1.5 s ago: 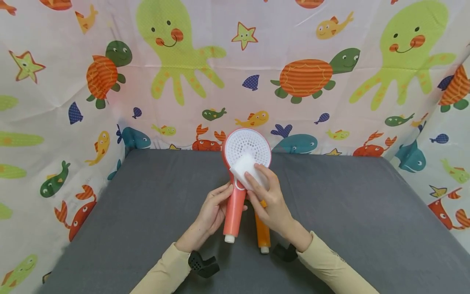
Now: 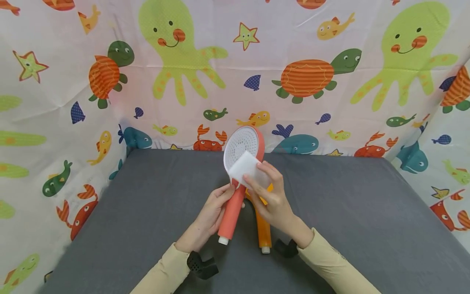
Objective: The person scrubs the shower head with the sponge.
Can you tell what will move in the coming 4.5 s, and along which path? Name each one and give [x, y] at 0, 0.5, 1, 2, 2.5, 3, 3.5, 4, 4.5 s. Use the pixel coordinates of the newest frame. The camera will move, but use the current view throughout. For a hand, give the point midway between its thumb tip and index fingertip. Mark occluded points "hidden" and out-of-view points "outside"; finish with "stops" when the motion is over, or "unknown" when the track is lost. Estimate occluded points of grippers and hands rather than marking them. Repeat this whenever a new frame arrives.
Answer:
coral pink shower head: [237, 183] [233, 172] [235, 181] [235, 170] [235, 173] [239, 181] [233, 174] [235, 161] [229, 159]
white sponge: [248, 171] [230, 220] [248, 172] [235, 194] [227, 218] [248, 163] [236, 199] [239, 181] [238, 173]
right hand: [247, 187] [234, 230] [245, 189] [237, 207] [232, 228] [247, 179] [239, 207] [239, 196] [237, 191]

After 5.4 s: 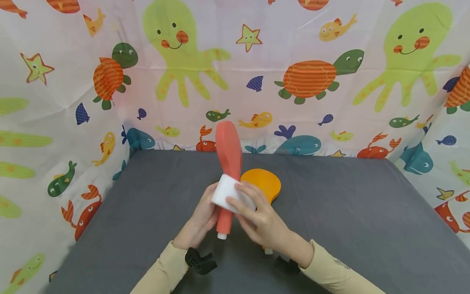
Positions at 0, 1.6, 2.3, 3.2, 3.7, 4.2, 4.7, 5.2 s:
coral pink shower head: [231, 170] [231, 165] [229, 170] [231, 176] [233, 187] [236, 172] [230, 176] [229, 170]
white sponge: [231, 194] [235, 187] [227, 195] [227, 210] [238, 172] [233, 193] [227, 220] [237, 175]
right hand: [235, 209] [237, 200] [230, 209] [232, 220] [237, 189] [236, 206] [231, 229] [236, 191]

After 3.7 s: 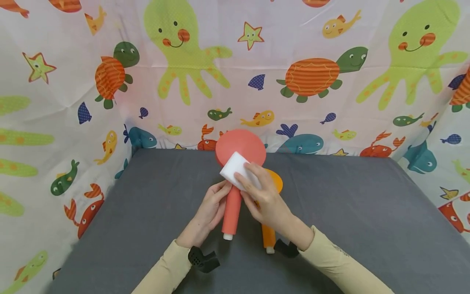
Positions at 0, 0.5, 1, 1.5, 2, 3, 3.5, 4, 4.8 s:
coral pink shower head: [235, 186] [238, 171] [231, 175] [231, 169] [226, 168] [233, 172] [223, 168] [225, 171] [211, 198]
white sponge: [239, 171] [235, 192] [229, 219] [239, 174] [240, 197] [251, 173] [237, 206] [234, 208] [296, 212]
left hand: [237, 182] [237, 181] [234, 179] [235, 178] [232, 173] [236, 179] [228, 173] [229, 175] [214, 201]
right hand: [239, 188] [238, 205] [233, 228] [238, 190] [241, 197] [251, 175] [239, 204] [233, 218] [293, 211]

